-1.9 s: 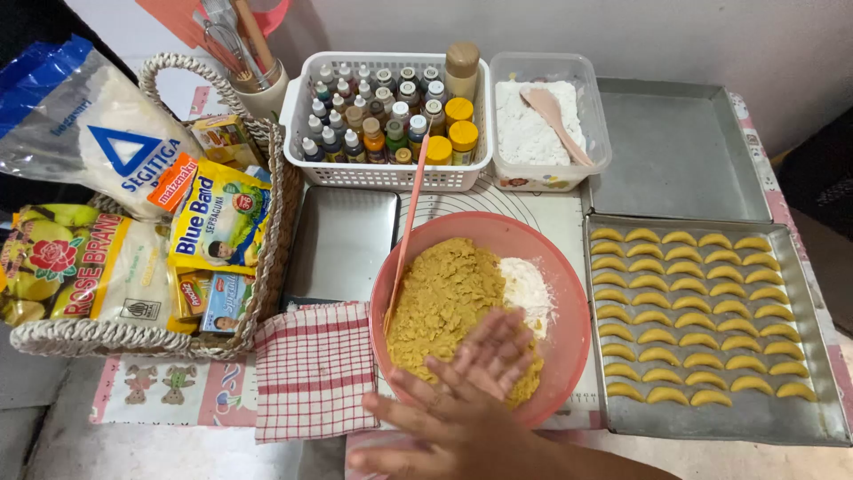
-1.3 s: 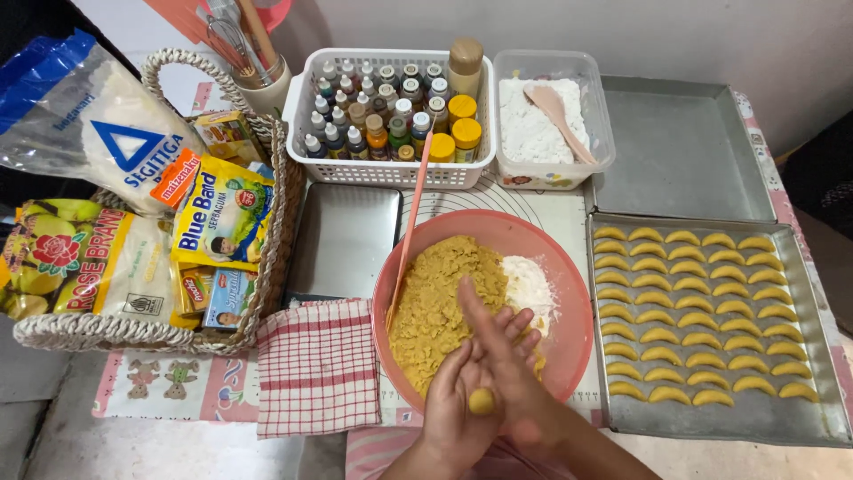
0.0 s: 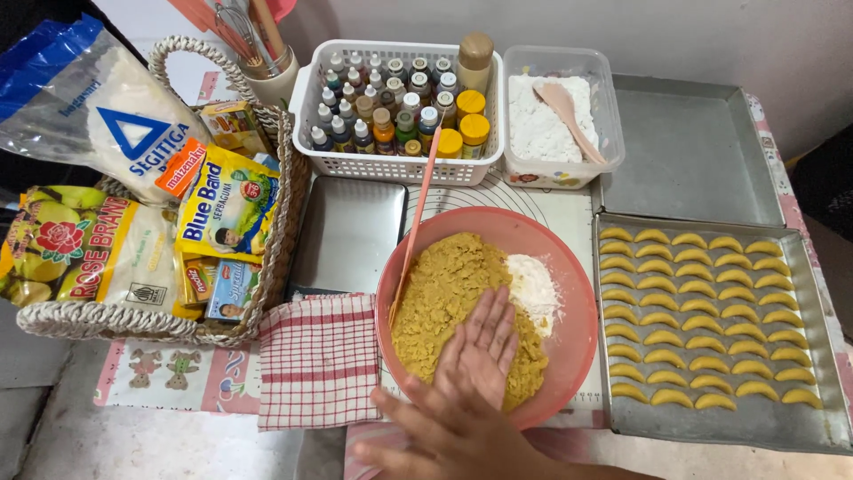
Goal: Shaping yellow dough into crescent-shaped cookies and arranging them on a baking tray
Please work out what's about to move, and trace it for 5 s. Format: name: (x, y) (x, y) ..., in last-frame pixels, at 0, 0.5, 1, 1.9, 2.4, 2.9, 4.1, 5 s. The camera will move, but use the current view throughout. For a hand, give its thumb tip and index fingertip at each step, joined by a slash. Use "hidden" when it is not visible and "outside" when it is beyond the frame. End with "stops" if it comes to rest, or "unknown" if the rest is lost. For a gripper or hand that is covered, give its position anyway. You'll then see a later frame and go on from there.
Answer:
yellow cookie dough piece: (480, 391) (481, 387) hidden hidden (461, 379) (470, 389) (451, 375) (468, 417)
left hand: (458, 324)/(488, 289) (467, 325)/(507, 295) (452, 321)/(505, 293) (436, 320)/(489, 290) (427, 321)/(483, 287) (426, 335)/(472, 290) (400, 337)/(442, 290) (399, 466)/(458, 352)
right hand: (381, 472)/(357, 445) (481, 367)/(456, 274) (433, 431)/(417, 331) (442, 479)/(405, 376) (494, 471)/(438, 358) (495, 431)/(411, 323) (453, 422)/(434, 359) (467, 409)/(465, 394)

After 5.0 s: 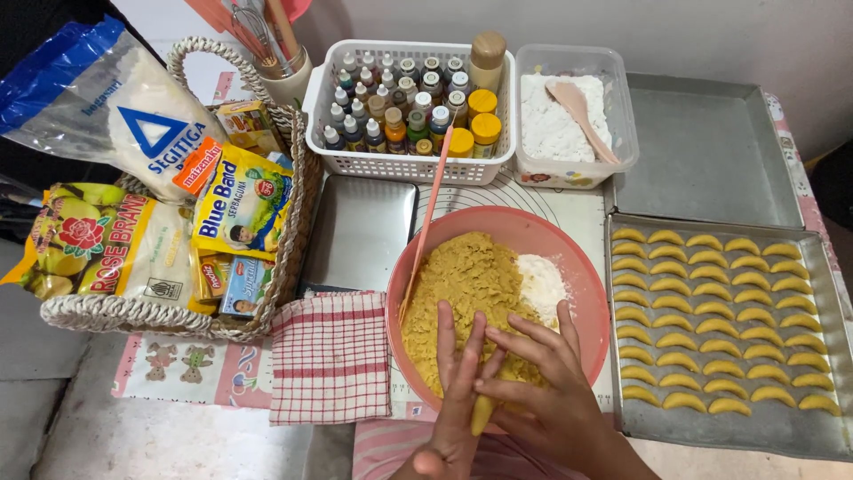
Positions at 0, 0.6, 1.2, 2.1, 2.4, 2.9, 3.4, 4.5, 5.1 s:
yellow cookie dough piece: (481, 413) (499, 433) (509, 435) (782, 417) (777, 415) (777, 414) (776, 414) (774, 411) (770, 412)
left hand: (413, 459)/(472, 348) (495, 463)/(526, 404) (506, 467)/(535, 404) (519, 404)/(524, 337) (515, 403)/(521, 340) (514, 401)/(521, 345) stops
right hand: (479, 406)/(477, 391) (493, 409)/(498, 406) (498, 410)/(505, 411) (788, 422)/(794, 405) (778, 424)/(779, 399) (779, 416)/(786, 399) (786, 423)/(799, 406) (792, 422)/(808, 412) (785, 428)/(760, 405)

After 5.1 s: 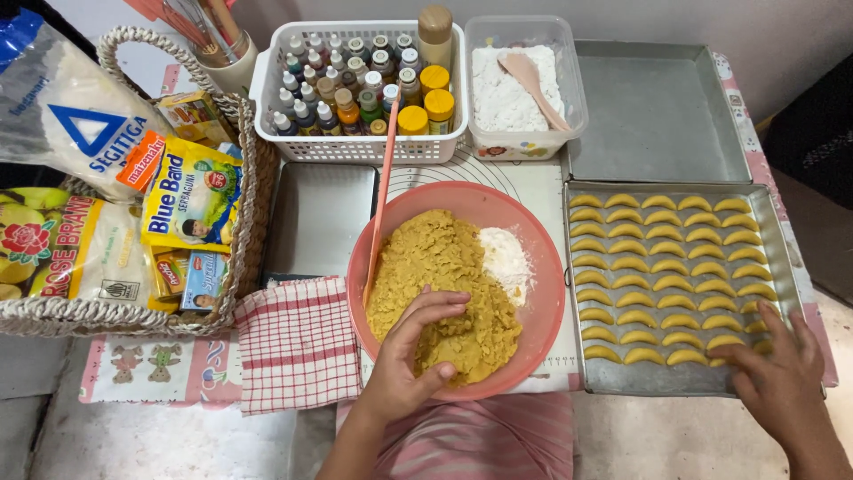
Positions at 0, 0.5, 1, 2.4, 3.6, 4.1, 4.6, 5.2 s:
left hand: (453, 366)/(463, 313) (451, 364)/(461, 313) (385, 310)/(383, 270) (379, 301)/(376, 273) stops
right hand: (738, 372)/(715, 353) (739, 366)/(718, 353) (557, 350)/(539, 332) (456, 304)/(440, 290) (458, 286)/(442, 275) (457, 304)/(445, 281) (458, 299)/(438, 273) (464, 304)/(451, 294)

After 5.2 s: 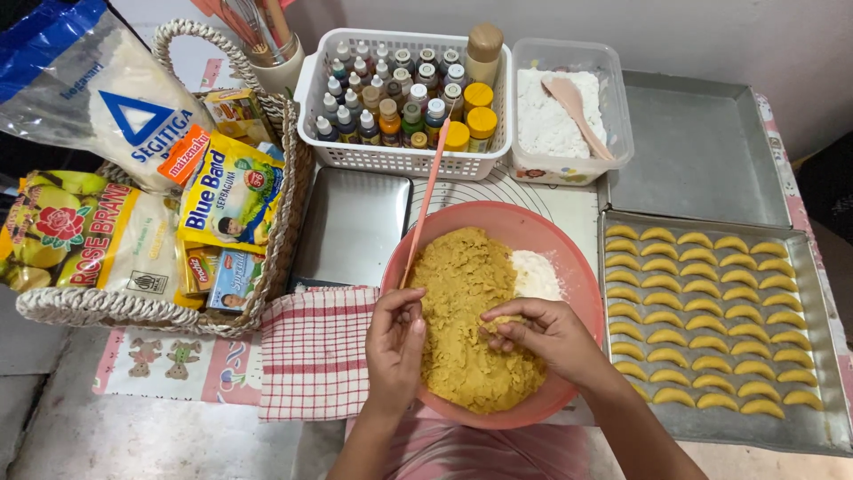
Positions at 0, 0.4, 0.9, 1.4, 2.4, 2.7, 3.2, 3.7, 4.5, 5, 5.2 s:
yellow cookie dough piece: (507, 324) (518, 310) (518, 308) (503, 337) (470, 368) (471, 367) hidden hidden hidden hidden hidden
left hand: (420, 319)/(420, 292) (419, 319)/(420, 294) (419, 319)/(421, 293) (417, 316)/(426, 281) (423, 330)/(486, 309) (428, 331)/(493, 310) (461, 365)/(477, 309) (459, 336)/(514, 291) (451, 313)/(492, 273) (447, 353)/(490, 306) (430, 314)/(486, 283)
right hand: (500, 328)/(486, 316) (506, 321)/(504, 309) (509, 313)/(485, 291) (512, 338)/(484, 306) (556, 433)/(495, 381) (553, 428)/(497, 382) (491, 427)/(458, 332) (471, 450)/(427, 344) (447, 466)/(393, 366) (410, 461)/(369, 381) (414, 468)/(377, 363)

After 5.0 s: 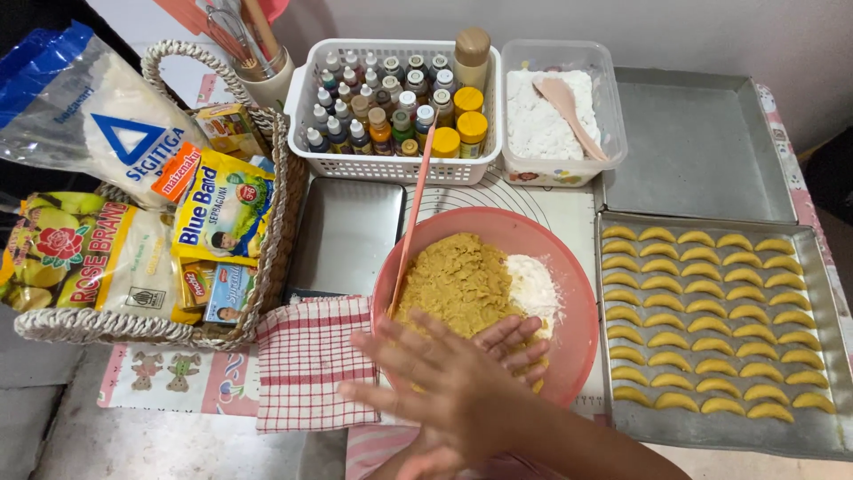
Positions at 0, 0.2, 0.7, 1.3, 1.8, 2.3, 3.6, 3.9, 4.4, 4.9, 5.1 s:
yellow cookie dough piece: hidden hidden hidden (477, 372) (468, 378) hidden hidden (466, 386) (457, 378) (449, 370) (446, 367)
left hand: (431, 357)/(476, 308) (416, 318)/(472, 285) (442, 302)/(478, 272) (438, 314)/(490, 283) (423, 317)/(479, 277) (453, 344)/(505, 294) (434, 313)/(480, 276) (436, 331)/(487, 287) (446, 326)/(488, 286) (415, 331)/(473, 282) (402, 325)/(440, 290)
right hand: (392, 466)/(349, 388) (394, 474)/(358, 369) (402, 432)/(351, 407) (541, 384)/(503, 260) (546, 437)/(479, 302) (431, 474)/(384, 376) (409, 465)/(373, 453) (483, 383)/(435, 289) (445, 460)/(380, 355) (431, 475)/(378, 386) (438, 420)/(412, 346)

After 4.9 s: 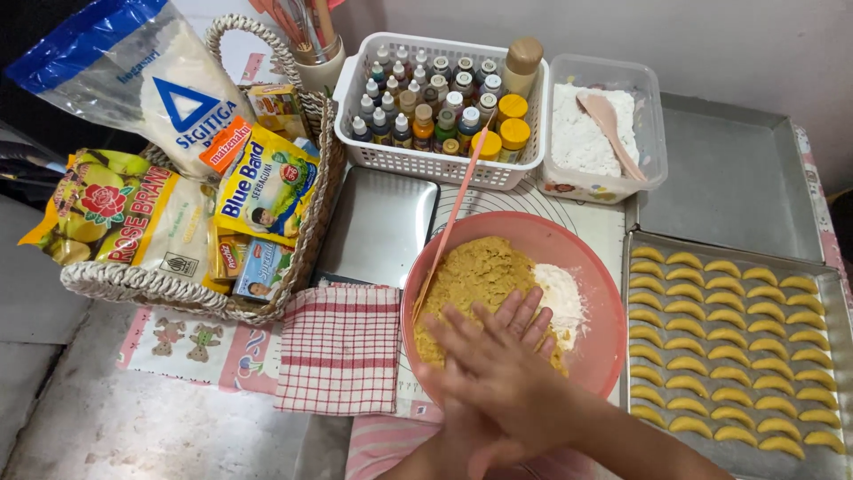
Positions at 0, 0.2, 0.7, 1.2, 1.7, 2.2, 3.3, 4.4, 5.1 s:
yellow cookie dough piece: (485, 371) (481, 368) (473, 371) (474, 392) (499, 413) (512, 412) (653, 434) stops
left hand: (453, 328)/(514, 288) (436, 322)/(476, 292) (411, 354)/(453, 297) (417, 404)/(466, 327) (477, 399)/(516, 350) (501, 428)/(542, 384) (486, 381)/(494, 315) (486, 377)/(497, 322) (484, 375)/(495, 324)
right hand: (469, 471)/(420, 377) (473, 418)/(456, 343) (472, 391)/(469, 350) (469, 403)/(470, 374) (500, 397)/(503, 385) (516, 414)/(516, 387) (648, 447)/(656, 429) (643, 443)/(653, 426) (650, 443)/(665, 427)

